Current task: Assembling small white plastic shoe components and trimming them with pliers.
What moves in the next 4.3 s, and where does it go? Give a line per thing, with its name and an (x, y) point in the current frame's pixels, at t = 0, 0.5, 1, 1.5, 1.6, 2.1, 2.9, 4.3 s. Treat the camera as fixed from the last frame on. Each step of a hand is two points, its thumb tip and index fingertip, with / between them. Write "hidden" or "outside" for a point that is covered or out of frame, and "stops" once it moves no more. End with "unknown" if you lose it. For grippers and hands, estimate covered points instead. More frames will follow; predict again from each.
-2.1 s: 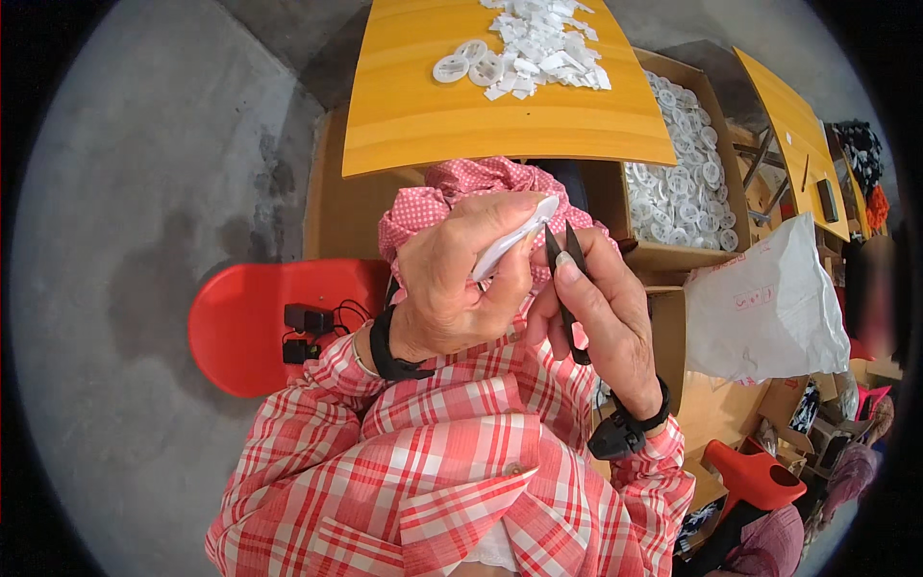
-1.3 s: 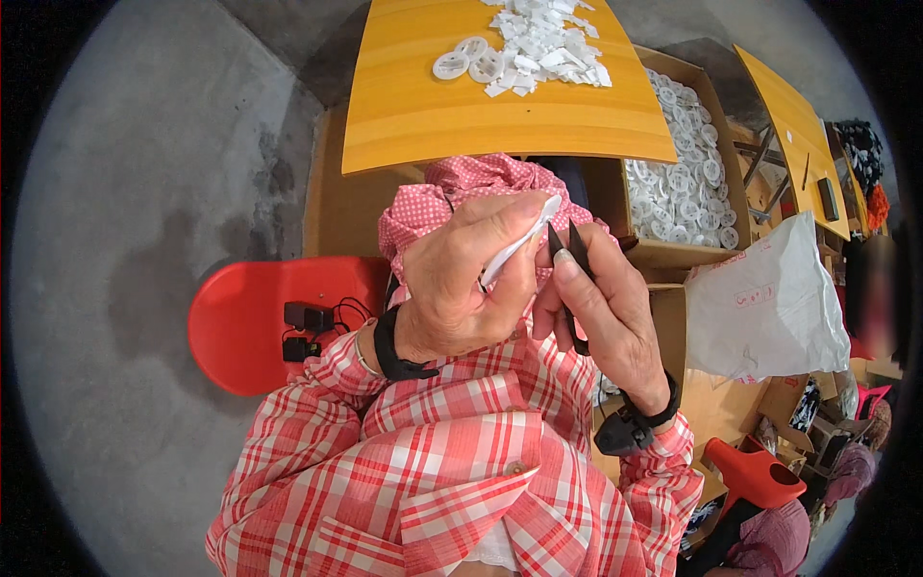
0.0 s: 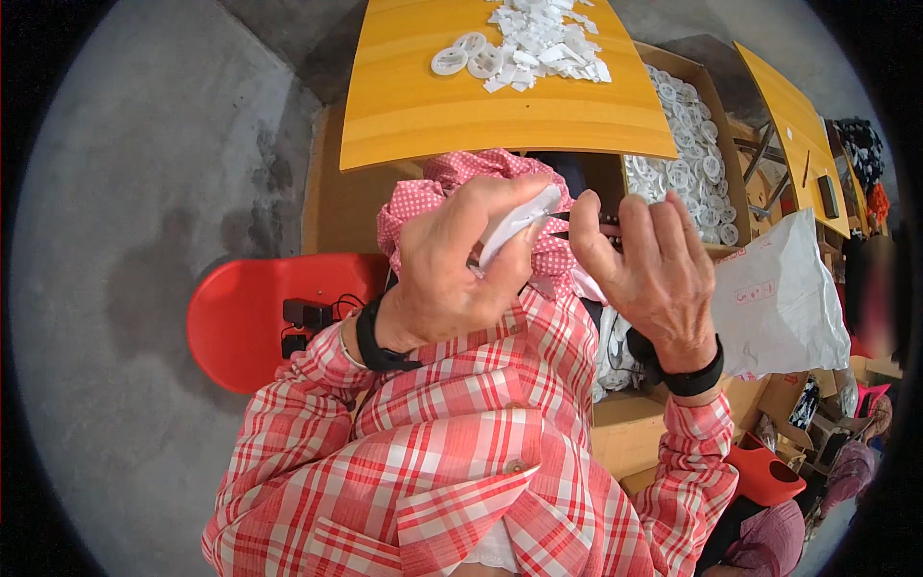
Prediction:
round white plastic disc: (516, 225) (509, 236) (509, 233) (507, 229) (504, 239) (505, 251) (507, 251) (480, 199)
black thread snips: (603, 228) (578, 255) (557, 273) (567, 281) (576, 274) (589, 271) (588, 269) (862, 362)
left hand: (524, 230)/(535, 181) (518, 245)/(545, 206) (517, 240)/(541, 209) (526, 229)/(543, 200) (524, 236)/(540, 211) (525, 256)/(547, 231) (526, 255)/(548, 232) (494, 199)/(505, 172)
right hand: (618, 223)/(595, 200) (585, 261)/(574, 241) (548, 291)/(548, 269) (555, 271)/(537, 271) (571, 278)/(562, 263) (588, 270)/(579, 253) (600, 269)/(567, 244) (842, 337)/(851, 326)

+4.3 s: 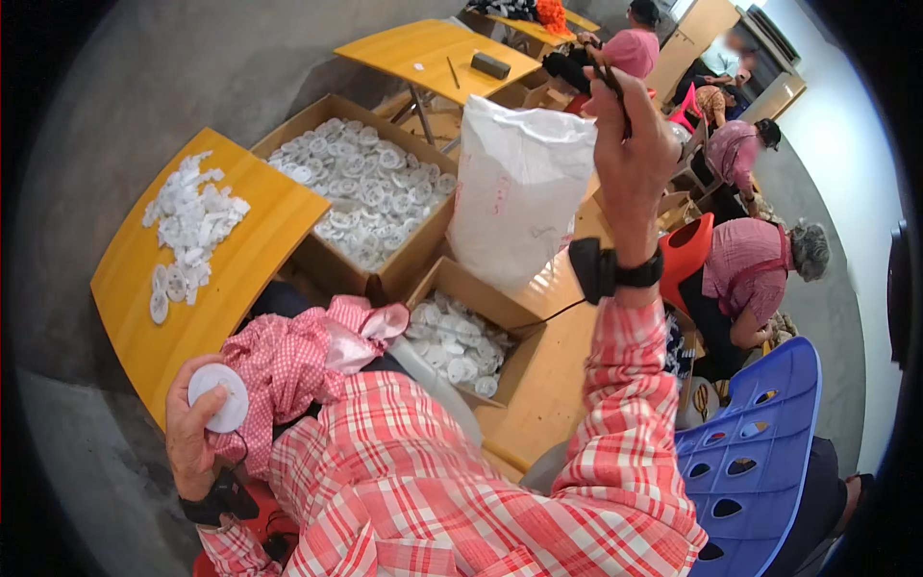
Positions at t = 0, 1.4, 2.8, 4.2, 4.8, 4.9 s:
round white plastic disc: (218, 397) (205, 354) (220, 376) (250, 384) stops
black thread snips: (614, 91) (253, 323) (261, 344) (280, 371) (278, 391) (281, 389)
left hand: (222, 389)/(216, 358) (212, 337)/(214, 320) (227, 362)/(241, 340) (251, 374)/(261, 352) stops
right hand: (573, 110)/(566, 91) (267, 322)/(247, 314) (280, 334)/(244, 350) (307, 362)/(256, 378) (294, 397)/(276, 388) (290, 400)/(278, 387)

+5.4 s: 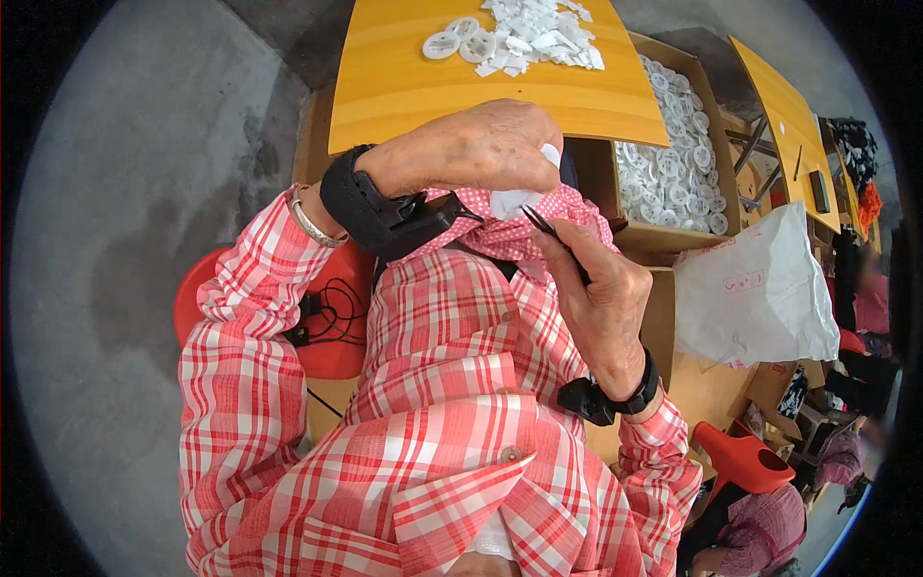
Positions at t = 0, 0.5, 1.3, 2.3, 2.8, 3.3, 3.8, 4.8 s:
round white plastic disc: (522, 192) (515, 195) (502, 129) (513, 149) (514, 153) (519, 160) (513, 153) (505, 144)
black thread snips: (557, 239) (552, 232) (601, 219) (576, 205) (574, 206) (581, 203) (559, 215) (600, 155)
left hand: (550, 191)/(537, 171) (528, 201)/(542, 168) (517, 105)/(510, 94) (529, 130)/(509, 104) (527, 144)/(499, 111) (538, 152)/(516, 119) (523, 133)/(516, 117) (511, 118)/(512, 120)
right hand: (546, 245)/(556, 228) (578, 247)/(550, 218) (584, 224)/(587, 202) (555, 208)/(558, 182) (551, 205)/(558, 183) (561, 205)/(560, 189) (544, 215)/(558, 198) (596, 156)/(598, 149)

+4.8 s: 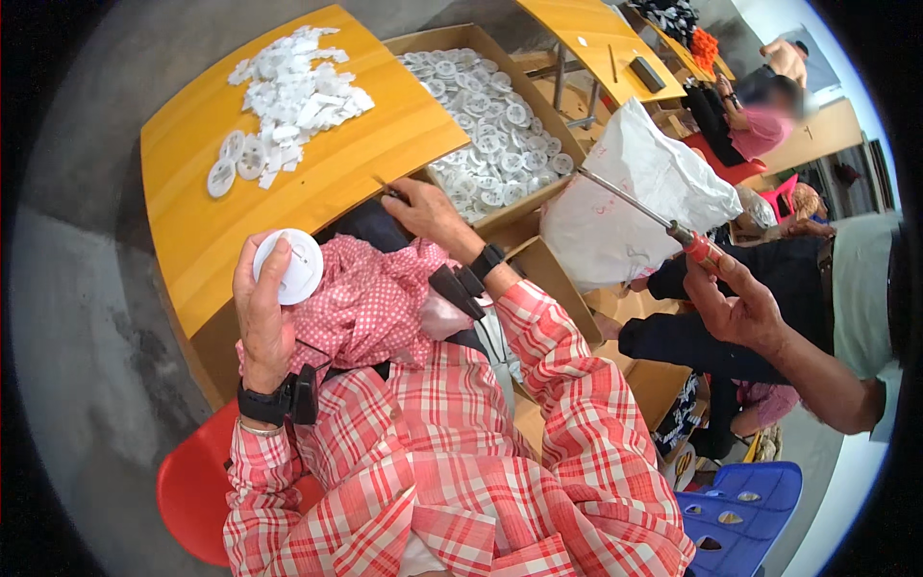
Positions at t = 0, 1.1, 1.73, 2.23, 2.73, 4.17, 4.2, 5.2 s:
round white plastic disc: (288, 267) (287, 274) (300, 258) (313, 259) (320, 255) (303, 244) (302, 244) (315, 238)
black thread snips: (395, 195) (377, 286) (374, 273) (391, 272) (391, 272) (379, 270) (378, 270) (390, 267)
left hand: (278, 245)/(286, 239) (289, 252)/(270, 237) (306, 241)/(283, 228) (319, 240)/(298, 226) (326, 237)/(307, 222) (307, 223)/(288, 212) (307, 223)/(287, 212) (320, 218)/(301, 206)
right hand: (389, 200)/(392, 188) (364, 296)/(357, 264) (362, 284)/(358, 255) (378, 287)/(372, 253) (380, 287)/(375, 253) (366, 256)/(350, 259) (366, 256)/(349, 259) (382, 255)/(362, 257)

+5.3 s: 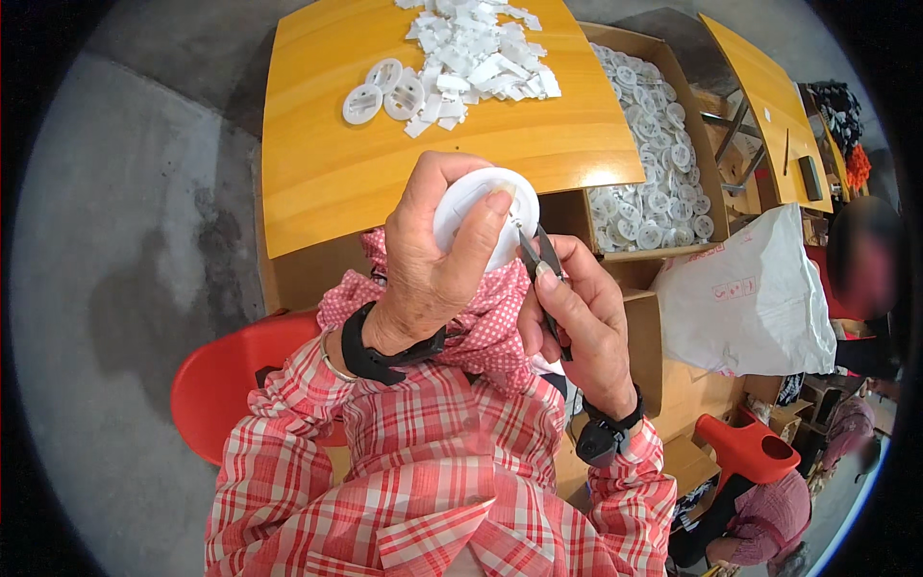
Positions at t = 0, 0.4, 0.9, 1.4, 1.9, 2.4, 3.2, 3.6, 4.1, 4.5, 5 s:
round white plastic disc: (486, 219) (488, 219) (492, 225) (496, 235) (497, 251) (480, 224) (483, 223) (486, 237) (490, 239) (484, 231) (482, 229)
black thread snips: (547, 283) (549, 282) (552, 283) (552, 279) (566, 281) (547, 283) (547, 275) (545, 287) (568, 272) (564, 286) (547, 278)
left hand: (504, 202)/(486, 176) (506, 199)/(488, 175) (513, 203)/(497, 182) (519, 221)/(504, 194) (517, 233)/(508, 216) (501, 201)/(486, 184) (503, 209)/(486, 185) (508, 221)/(492, 195) (512, 221)/(500, 200) (508, 216)/(493, 193) (501, 209)/(487, 187)
right hand: (546, 269)/(521, 255) (549, 270)/(525, 255) (547, 276)/(531, 259) (534, 290)/(530, 261) (577, 269)/(537, 258) (539, 288)/(525, 259) (533, 273)/(522, 246) (537, 286)/(519, 260) (580, 259)/(538, 245) (547, 290)/(535, 262) (540, 279)/(520, 259)

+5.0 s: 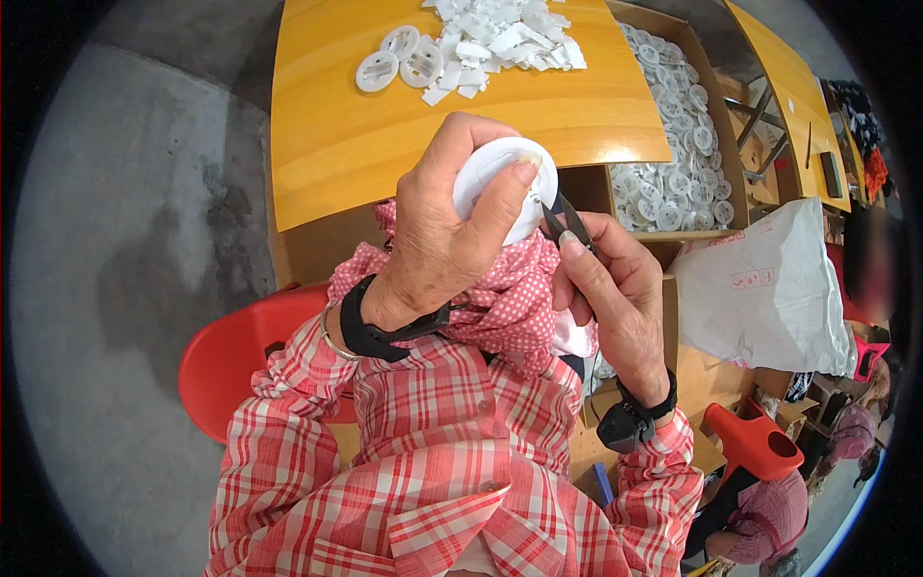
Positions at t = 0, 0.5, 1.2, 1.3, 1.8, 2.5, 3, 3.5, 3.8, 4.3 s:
round white plastic disc: (506, 190) (507, 194) (503, 187) (503, 186) (500, 181) (502, 182) (500, 187) (508, 209) (491, 190) (489, 187)
black thread snips: (574, 247) (571, 249) (567, 239) (565, 239) (567, 236) (570, 234) (571, 233) (594, 236) (579, 248) (555, 251)
right hand: (567, 246)/(545, 226) (565, 249)/(542, 230) (567, 233)/(540, 220) stops

